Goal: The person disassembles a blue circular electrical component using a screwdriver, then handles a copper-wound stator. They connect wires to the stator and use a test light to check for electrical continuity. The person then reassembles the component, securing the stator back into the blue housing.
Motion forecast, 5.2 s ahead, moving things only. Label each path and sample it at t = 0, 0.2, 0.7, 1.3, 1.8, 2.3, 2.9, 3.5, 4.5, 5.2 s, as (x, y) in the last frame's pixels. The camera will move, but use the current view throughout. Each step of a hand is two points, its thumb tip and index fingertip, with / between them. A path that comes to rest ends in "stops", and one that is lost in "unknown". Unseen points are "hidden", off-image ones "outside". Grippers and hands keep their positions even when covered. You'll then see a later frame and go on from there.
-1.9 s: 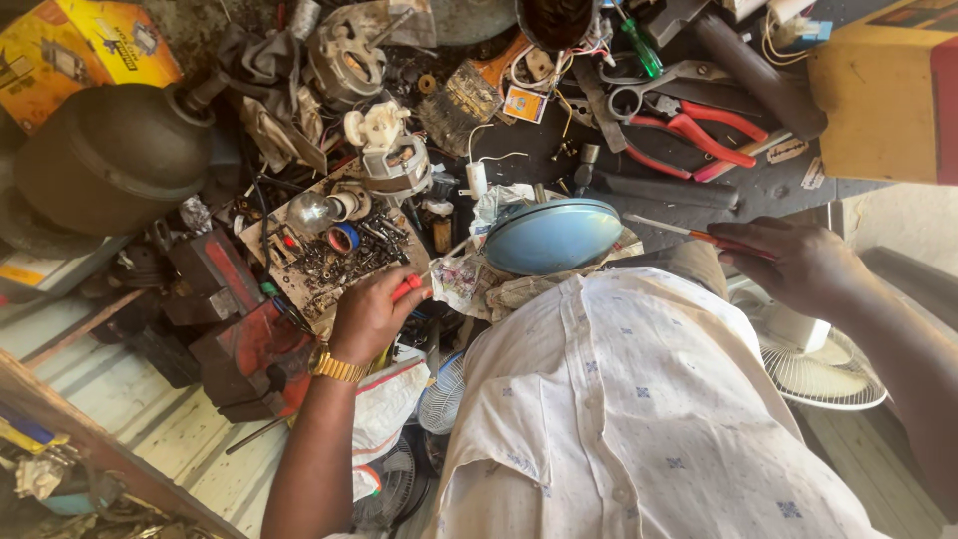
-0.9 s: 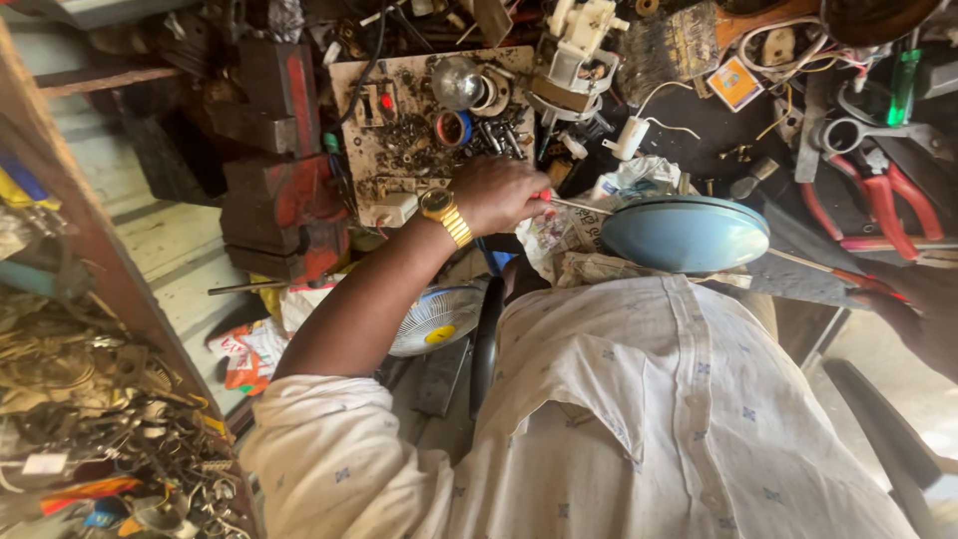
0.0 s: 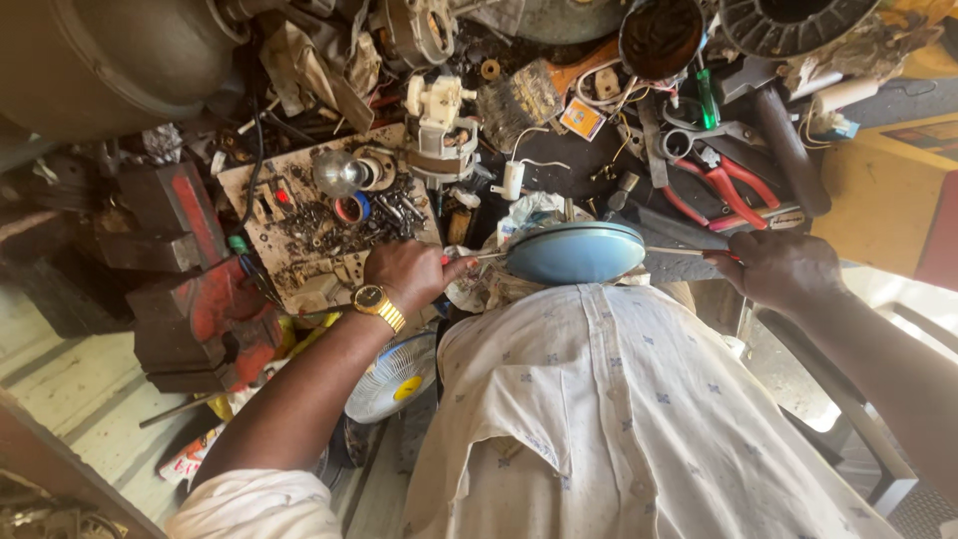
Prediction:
thin red-handled screwdriver: (457, 259) (461, 258) (462, 269) (460, 268) (468, 279) (477, 275) (471, 275) (471, 271) (477, 281) (482, 298)
large flat screwdriver with red handle: (707, 253) (699, 252) (709, 250) (703, 252) (717, 236) (720, 231) (722, 226) (723, 208) (740, 199) (738, 207)
blue motor cover with yellow inner ring: (575, 256) (573, 256) (575, 256) (571, 256) (584, 248) (587, 238) (587, 238) (589, 232) (597, 245) (596, 253)
blue motor housing half with copper-wound stator: (575, 229) (576, 227) (574, 229) (572, 229) (581, 219) (581, 203) (582, 198) (582, 190) (584, 206) (582, 219)
left hand: (475, 263)/(435, 275) (476, 266)/(437, 282) (478, 271)/(441, 282) (477, 269)/(440, 293) (484, 276)/(448, 302) (485, 272)/(454, 304) (484, 276)/(453, 290) (489, 276)/(456, 285) (484, 285)/(459, 289) (494, 299)/(469, 315)
right hand: (711, 258)/(737, 244) (703, 259)/(732, 250) (716, 256)/(750, 249) (710, 258)/(735, 246) (727, 243)/(754, 238) (728, 234)/(747, 239) (724, 235)/(751, 228) (724, 217)/(746, 196) (769, 209)/(802, 193) (749, 210)/(792, 193)

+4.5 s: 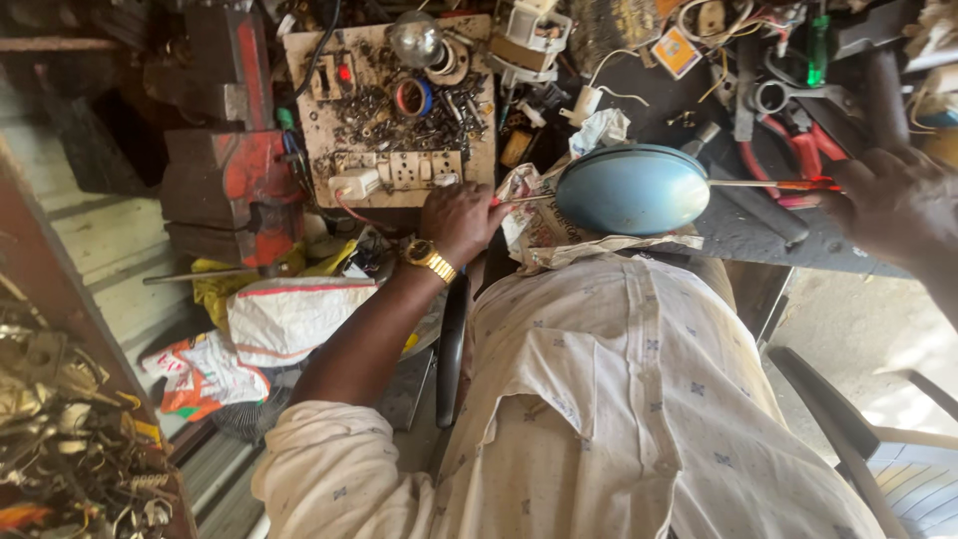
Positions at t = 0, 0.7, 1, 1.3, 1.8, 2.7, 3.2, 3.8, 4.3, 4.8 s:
thin red-handled screwdriver: (503, 201) (504, 219) (501, 218) (503, 212) (477, 198) (615, 105) (653, 66) stops
large flat screwdriver with red handle: (781, 184) (774, 194) (758, 202) (757, 200) (818, 198) (740, 160) (716, 174) (705, 220) (719, 240) (710, 202)
blue motor cover with yellow inner ring: (633, 193) (629, 202) (618, 205) (617, 197) (630, 200) (650, 186) (655, 171) (645, 211) (658, 219) (649, 221)
blue motor housing half with copper-wound stator: (632, 151) (626, 164) (616, 168) (616, 159) (631, 161) (657, 142) (671, 134) (658, 181) (671, 186) (656, 186)
left hand: (512, 204)/(483, 204) (518, 220)/(485, 234) (512, 221)/(479, 239) (511, 214)/(476, 236) (490, 200)/(457, 214) (623, 117)/(611, 101) (649, 138)/(633, 113) (592, 146)/(586, 151) (601, 142)/(592, 147) (603, 131)/(596, 155)
right hand: (808, 198)/(844, 189) (786, 198)/(830, 191) (766, 212)/(807, 216) (770, 206)/(805, 212) (830, 214)/(842, 221) (687, 204)/(723, 164) (663, 221)/(696, 180) (676, 239)/(695, 220) (697, 245)/(715, 221) (678, 241)/(706, 198)

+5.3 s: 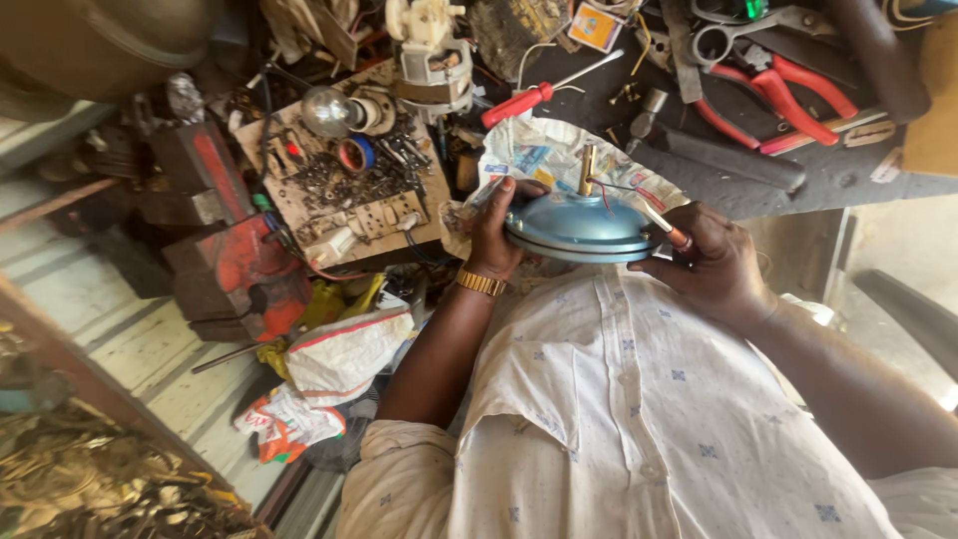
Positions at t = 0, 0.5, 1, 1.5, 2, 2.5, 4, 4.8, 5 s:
thin red-handled screwdriver: (546, 91) (546, 91) (546, 91) (563, 91) (548, 88) (475, 166) (484, 151) (451, 223) (458, 223)
large flat screwdriver with red handle: (672, 234) (670, 171) (737, 203) (721, 257) (703, 252) (714, 255) (720, 266) (722, 227) (725, 225)
blue motor cover with yellow inner ring: (581, 252) (591, 216) (601, 205) (601, 205) (601, 205) (601, 205) (601, 205) (601, 222) (606, 220)
blue motor housing half with copper-wound stator: (584, 222) (591, 188) (605, 171) (605, 171) (605, 171) (605, 171) (605, 171) (599, 192) (604, 189)
left hand: (503, 181)/(534, 194) (518, 190)/(538, 196) (507, 186)/(493, 171) (538, 125)/(527, 96) (532, 118)/(523, 74) (441, 181)/(453, 151) (454, 139)/(460, 146) (432, 228)/(433, 211) (439, 232)/(442, 213)
right hand: (637, 267)/(655, 234) (638, 220)/(666, 191) (733, 236)/(754, 215) (736, 283)/(747, 261) (719, 279)/(729, 266) (727, 279)/(735, 259) (729, 286)/(732, 261) (744, 256)/(747, 230) (746, 254)/(742, 228)

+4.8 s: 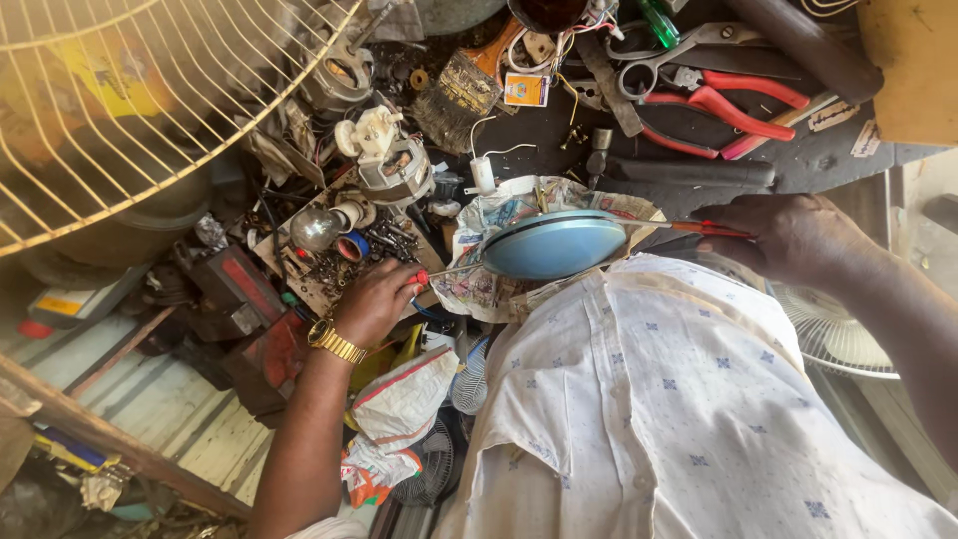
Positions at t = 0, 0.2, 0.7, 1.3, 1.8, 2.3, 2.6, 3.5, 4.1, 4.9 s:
thin red-handled screwdriver: (430, 275) (433, 274) (434, 276) (440, 278) (457, 276) (455, 277) (458, 274) (475, 281) (476, 286) (485, 298)
large flat screwdriver with red handle: (681, 226) (691, 222) (695, 219) (697, 202) (716, 200) (711, 211) (711, 210) (709, 224) (721, 227) (739, 221)
blue motor cover with yellow inner ring: (555, 249) (561, 245) (560, 246) (566, 237) (574, 240) (568, 246) (567, 244) (566, 249) (571, 251) (586, 257)
blue motor housing half with copper-wound stator: (551, 220) (557, 216) (556, 216) (559, 208) (569, 213) (565, 218) (564, 216) (564, 222) (569, 225) (579, 227)
left hand: (415, 283)/(415, 267) (419, 286)/(422, 268) (429, 284)/(424, 272) (440, 279)/(428, 280) (453, 279)/(442, 285) (470, 276)/(447, 290) (469, 273)/(447, 290) (479, 280)/(459, 314) (477, 290)/(457, 312) (495, 299)/(473, 332)
right hand: (707, 251)/(709, 224) (717, 246)/(711, 220) (719, 239)/(714, 210) (732, 219)/(732, 188) (740, 209)/(746, 172) (717, 219)/(755, 191) (711, 218)/(750, 195) (714, 230)/(747, 231) (722, 233)/(767, 226) (747, 228)/(794, 227)

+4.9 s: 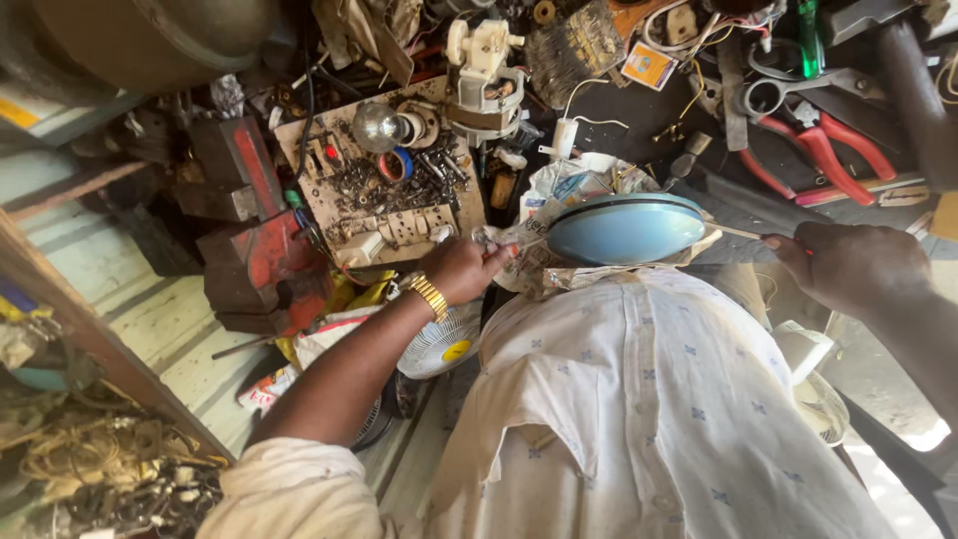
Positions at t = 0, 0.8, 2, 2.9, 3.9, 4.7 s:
thin red-handled screwdriver: (503, 249) (504, 265) (491, 242) (485, 219) (489, 235) (491, 263)
large flat screwdriver with red handle: (765, 238) (745, 259) (747, 240) (746, 254) (764, 232) (735, 260)
blue motor cover with yellow inner ring: (626, 234) (611, 246) (606, 226) (613, 233) (622, 227) (607, 247)
blue motor housing half with copper-wound stator: (624, 202) (611, 215) (609, 190) (616, 196) (618, 194) (605, 213)
left hand: (516, 252)/(477, 280) (509, 261)/(479, 289) (504, 244)/(483, 251) (501, 223)/(457, 237) (509, 240)/(465, 258) (500, 262)/(472, 291)
right hand: (775, 247)/(808, 256) (750, 262)/(773, 288) (747, 247)/(778, 250) (751, 264)/(785, 270) (770, 245)/(814, 245) (741, 265)/(761, 289)

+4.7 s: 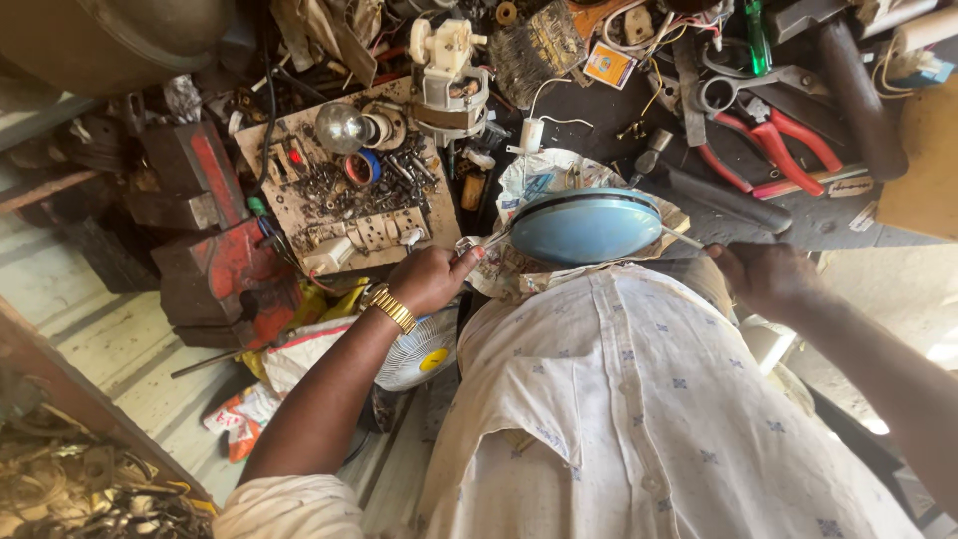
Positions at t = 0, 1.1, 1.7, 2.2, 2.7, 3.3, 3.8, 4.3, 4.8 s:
thin red-handled screwdriver: (472, 253) (486, 186) (581, 105) (573, 99) (575, 159) stops
large flat screwdriver with red handle: (707, 249) (616, 265) (701, 391) (738, 331) (780, 263) (779, 263) (696, 215) (599, 109) hidden
blue motor cover with yellow inner ring: (587, 232) (569, 252) (624, 333) (780, 244) (744, 205) stops
blue motor housing half with copper-wound stator: (584, 199) (567, 227) (567, 227) (567, 227) (591, 284) (587, 272) (583, 262) (578, 259) (575, 262)
left hand: (480, 251)/(452, 283) (497, 190)/(486, 214) (582, 120)/(561, 121) (578, 112)/(554, 109) (585, 213)/(575, 199) unknown
right hand: (712, 252)/(731, 277) (618, 272)/(619, 238) (708, 394)/(690, 375) (766, 338)/(765, 315) (727, 239)/(741, 220) (744, 267)/(768, 259) (709, 253)/(721, 248) (636, 121)/(650, 105) (693, 248)/(698, 250)

